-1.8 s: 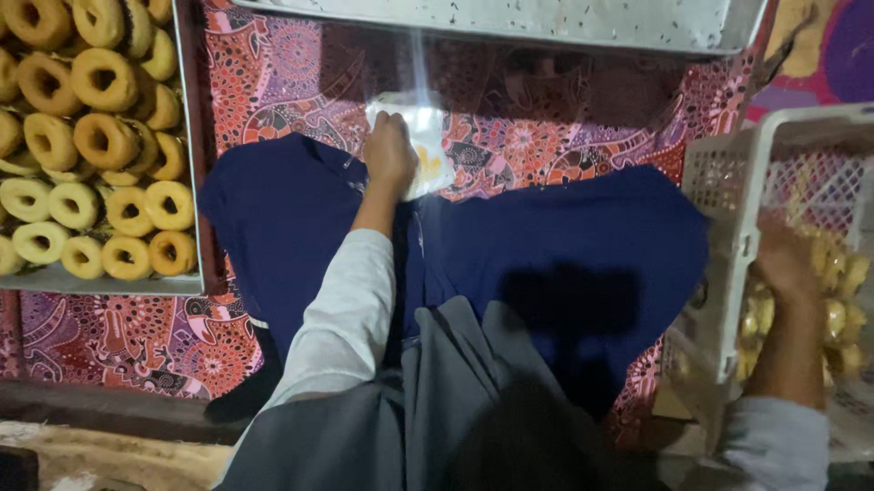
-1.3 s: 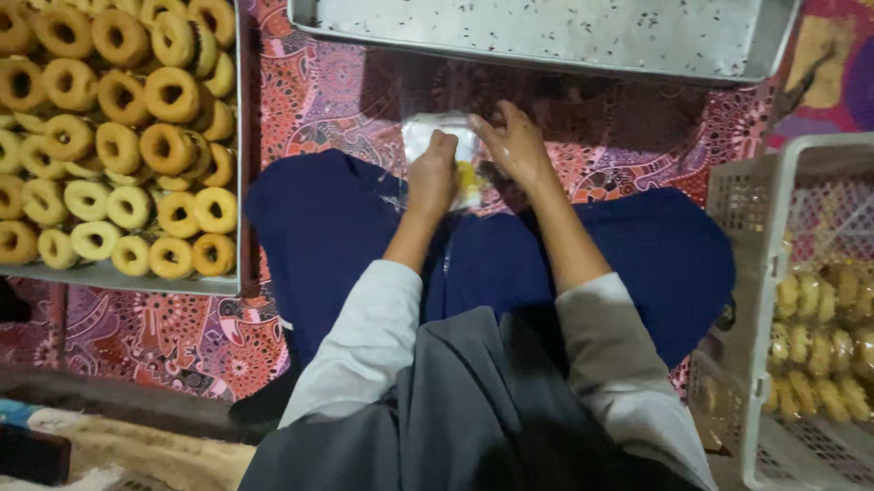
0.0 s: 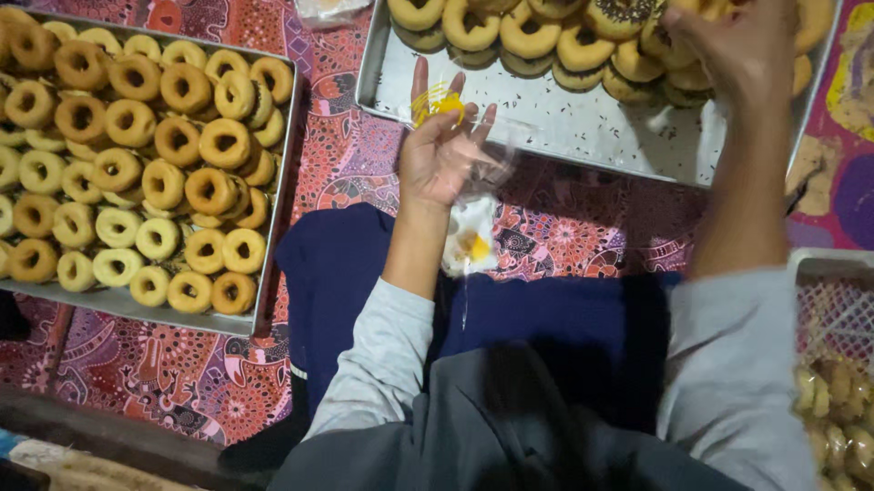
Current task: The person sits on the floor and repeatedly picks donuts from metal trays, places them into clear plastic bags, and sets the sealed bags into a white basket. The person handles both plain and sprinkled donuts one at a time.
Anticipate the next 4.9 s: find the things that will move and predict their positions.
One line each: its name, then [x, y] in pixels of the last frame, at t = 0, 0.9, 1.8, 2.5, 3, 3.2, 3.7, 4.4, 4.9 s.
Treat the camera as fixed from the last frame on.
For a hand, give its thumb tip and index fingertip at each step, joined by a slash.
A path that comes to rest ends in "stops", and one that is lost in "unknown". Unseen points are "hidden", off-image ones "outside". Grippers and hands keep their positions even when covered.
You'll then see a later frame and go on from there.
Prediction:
clear plastic bag with yellow logo: [462, 130] [477, 174] [368, 323] [388, 307] [360, 286] [360, 306] [519, 225] hidden hidden
chocolate sprinkled donut: [675, 27] [494, 192] [357, 345] [387, 322] [358, 293] [361, 316] [522, 225] hidden hidden
clear plastic bag with yellow logo: hidden hidden hidden hidden hidden hidden [463, 225] [479, 228] [489, 189]
left hand: [455, 115]/[425, 60] [494, 208]/[493, 165] [343, 302]/[355, 295] [343, 320]/[335, 299] [332, 301]/[342, 296] [333, 305]/[337, 315] [465, 219]/[458, 204] [461, 188]/[450, 158] [475, 153]/[467, 121]
right hand: [676, 30]/outside [494, 216]/[526, 167] [365, 336]/[367, 331] [399, 333]/[396, 286] [395, 277]/[396, 283] [393, 288]/[401, 294] [539, 211]/[547, 202] [504, 220]/[510, 197] [494, 223]/[495, 202]

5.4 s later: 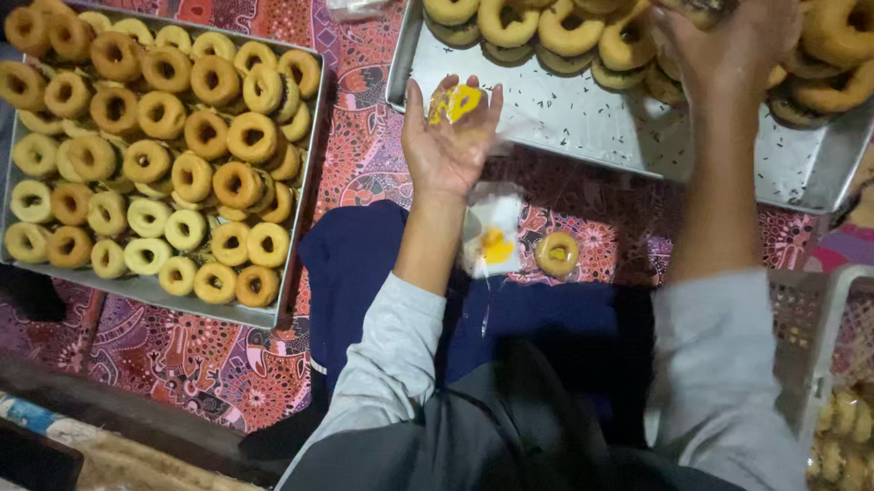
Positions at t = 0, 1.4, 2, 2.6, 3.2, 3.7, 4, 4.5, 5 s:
clear plastic bag with yellow logo: [467, 117] [397, 300] [383, 297] [392, 309] [393, 268] [462, 264] [577, 245] [577, 256] [577, 256]
chocolate sprinkled donut: [696, 11] [390, 310] [390, 305] [395, 320] [395, 269] [464, 261] [581, 244] [577, 256] [577, 256]
clear plastic bag with yellow logo: [492, 232] [492, 232] [492, 232] [492, 232] [492, 232] [492, 232] [492, 232] [500, 230] [536, 228]
left hand: [408, 85]/[450, 83] [359, 297]/[365, 294] [343, 300]/[349, 288] [352, 306]/[357, 292] [351, 295]/[357, 294] [437, 287]/[433, 291] [498, 212]/[495, 187] [499, 224]/[505, 211] [516, 200]/[513, 186]
right hand: [654, 14]/outside [387, 325]/[396, 322] [442, 255]/[438, 239] [474, 263]/[474, 237] [421, 275]/[419, 274] [470, 264]/[488, 238] [608, 232]/[612, 233] [533, 197]/[564, 185] [540, 224]/[532, 201]

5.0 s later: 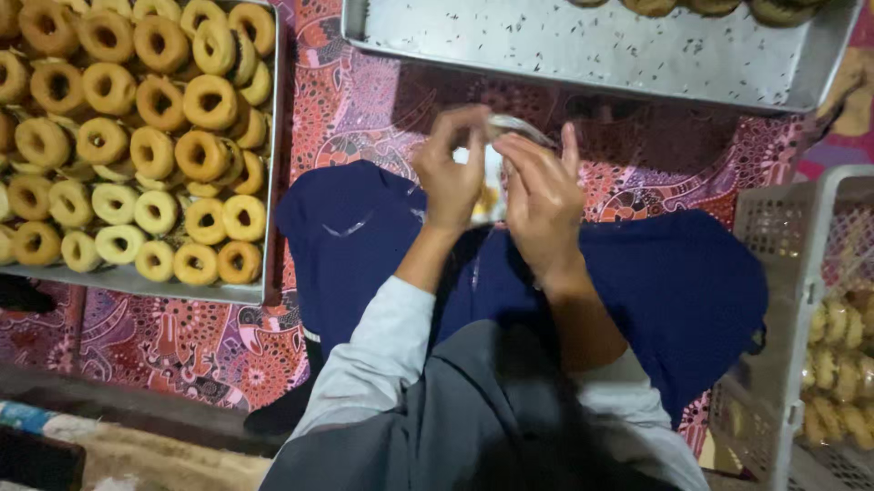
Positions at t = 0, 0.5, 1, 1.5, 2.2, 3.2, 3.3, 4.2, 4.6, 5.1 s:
clear plastic bag with yellow logo: [529, 205] [529, 205] [529, 205] [529, 205] [529, 205] [529, 205] [529, 205] [529, 205] [529, 205] [572, 210]
chocolate sprinkled donut: [531, 205] [531, 205] [531, 205] [531, 205] [531, 205] [531, 205] [531, 205] [531, 205] [531, 205] [570, 210]
clear plastic bag with yellow logo: hidden outside outside hidden outside [226, 425] [230, 401] [343, 326] [543, 245] [678, 234]
chocolate sprinkled donut: hidden outside [561, 73] [479, 59] [368, 238] [359, 303] [351, 293] [383, 260] [561, 200] [564, 202]
left hand: [484, 122]/[479, 107] [459, 9]/[447, 5] [382, 10]/outside [521, 131]/[469, 91] [378, 261]/[365, 257] [324, 279]/[330, 263] [320, 282]/[318, 261] [356, 273]/[356, 286] [520, 200]/[507, 195] [547, 204]/[546, 202]
right hand: [508, 139]/[497, 113] outside [553, 112]/[582, 55] [482, 110]/[504, 33] [398, 244]/[395, 225] [405, 219]/[405, 199] [395, 274]/[394, 234] [412, 252]/[417, 254] [569, 190]/[565, 185] [564, 200]/[556, 191]

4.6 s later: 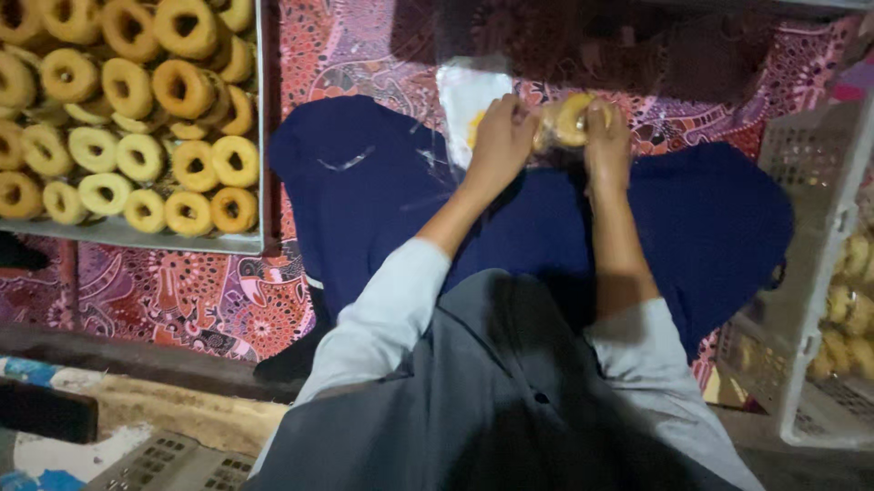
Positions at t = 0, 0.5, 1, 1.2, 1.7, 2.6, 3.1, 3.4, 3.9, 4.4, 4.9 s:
clear plastic bag with yellow logo: [548, 127] [568, 127] hidden hidden hidden hidden hidden hidden hidden hidden hidden
chocolate sprinkled donut: [549, 127] [568, 127] hidden hidden hidden hidden hidden hidden hidden hidden hidden
clear plastic bag with yellow logo: [574, 120] [581, 120] outside outside hidden hidden hidden hidden hidden hidden hidden
chocolate sprinkled donut: [576, 120] [581, 120] outside outside hidden hidden hidden hidden hidden hidden hidden
clear plastic bag with yellow logo: [474, 112] [474, 112] [474, 112] [478, 107] [570, 76] [589, 58] [578, 74] [578, 56] outside outside outside
left hand: [534, 115]/[520, 111] [563, 121]/[561, 122] [472, 69]/[466, 62] [470, 90]/[471, 83] [579, 108]/[602, 83] [586, 64]/[588, 23] [589, 5]/[604, 17] outside/[602, 3] outside outside outside
right hand: [586, 107]/[582, 103] [582, 116]/[571, 110] outside [855, 203]/[865, 206] [588, 89]/[589, 77] [606, 118]/[621, 68] outside outside outside outside outside

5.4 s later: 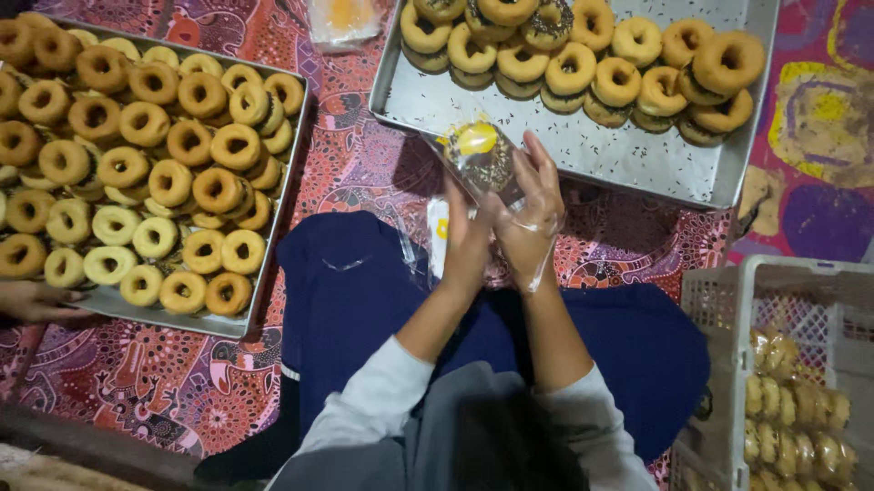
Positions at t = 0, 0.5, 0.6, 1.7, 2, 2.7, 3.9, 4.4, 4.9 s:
clear plastic bag with yellow logo: [477, 157] [376, 308] [373, 320] [370, 330] [357, 319] [545, 267] hidden hidden [540, 275]
chocolate sprinkled donut: [481, 160] [377, 322] [369, 346] [369, 347] [360, 329] [545, 267] hidden hidden [540, 275]
clear plastic bag with yellow logo: hidden [422, 292] [422, 292] [422, 292] [422, 292] [467, 245] [454, 259] [451, 227] [376, 153]
left hand: [476, 200]/[463, 151] [345, 302]/[359, 296] [337, 314]/[353, 307] [323, 324]/[337, 320] [320, 340]/[325, 349] [468, 209]/[463, 209] [444, 237]/[442, 230] [448, 219]/[426, 180] [340, 116]/[359, 121]
right hand: [479, 192]/[509, 150] [381, 318]/[379, 309] [355, 350]/[360, 346] [376, 322]/[366, 318] [376, 319]/[385, 323] [559, 252]/[562, 239] [466, 248]/[464, 236] [468, 236]/[468, 210] [460, 36]/outside

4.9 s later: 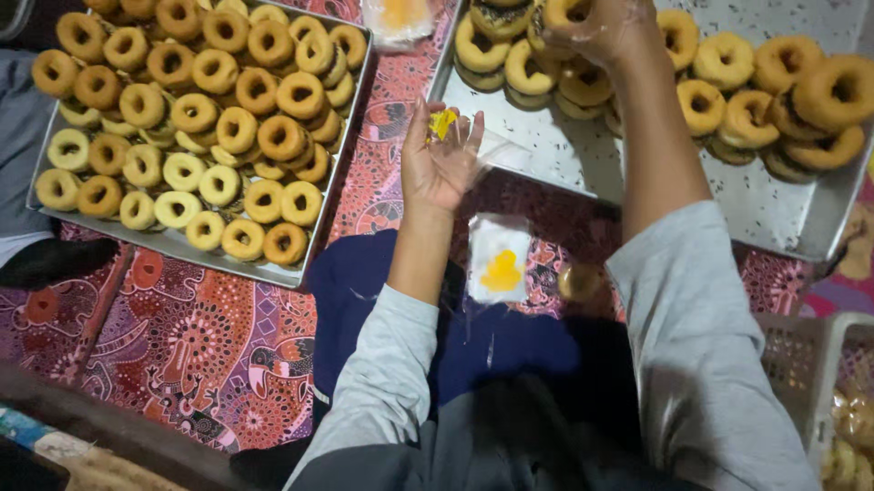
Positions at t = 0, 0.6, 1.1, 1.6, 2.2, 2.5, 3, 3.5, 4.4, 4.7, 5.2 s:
clear plastic bag with yellow logo: [462, 140] [467, 181] [478, 241] [395, 375] [392, 374] [400, 348] [395, 338] [451, 264] [436, 230] [412, 291] [398, 289]
chocolate sprinkled donut: [567, 20] [487, 191] [478, 213] [402, 371] [398, 368] [407, 352] [401, 334] [448, 259] [426, 240] [409, 297] [395, 285]
left hand: [417, 104]/[434, 111] [412, 140]/[454, 113] [513, 293]/[513, 267] [383, 327]/[394, 323] [381, 338]/[388, 326] [356, 330]/[363, 313] [371, 332]/[377, 340] [453, 274]/[445, 268] [417, 230]/[395, 214] [379, 261]/[384, 261] [380, 300]/[381, 310]
right hand: [548, 36]/outside [486, 225]/[510, 178] [490, 248]/[507, 201] [407, 345]/[410, 340] [446, 307]/[439, 284] [426, 342]/[415, 324] [432, 317]/[436, 322] [474, 279]/[480, 276] [433, 254]/[435, 232] [429, 264]/[413, 260] [444, 289]/[450, 290]

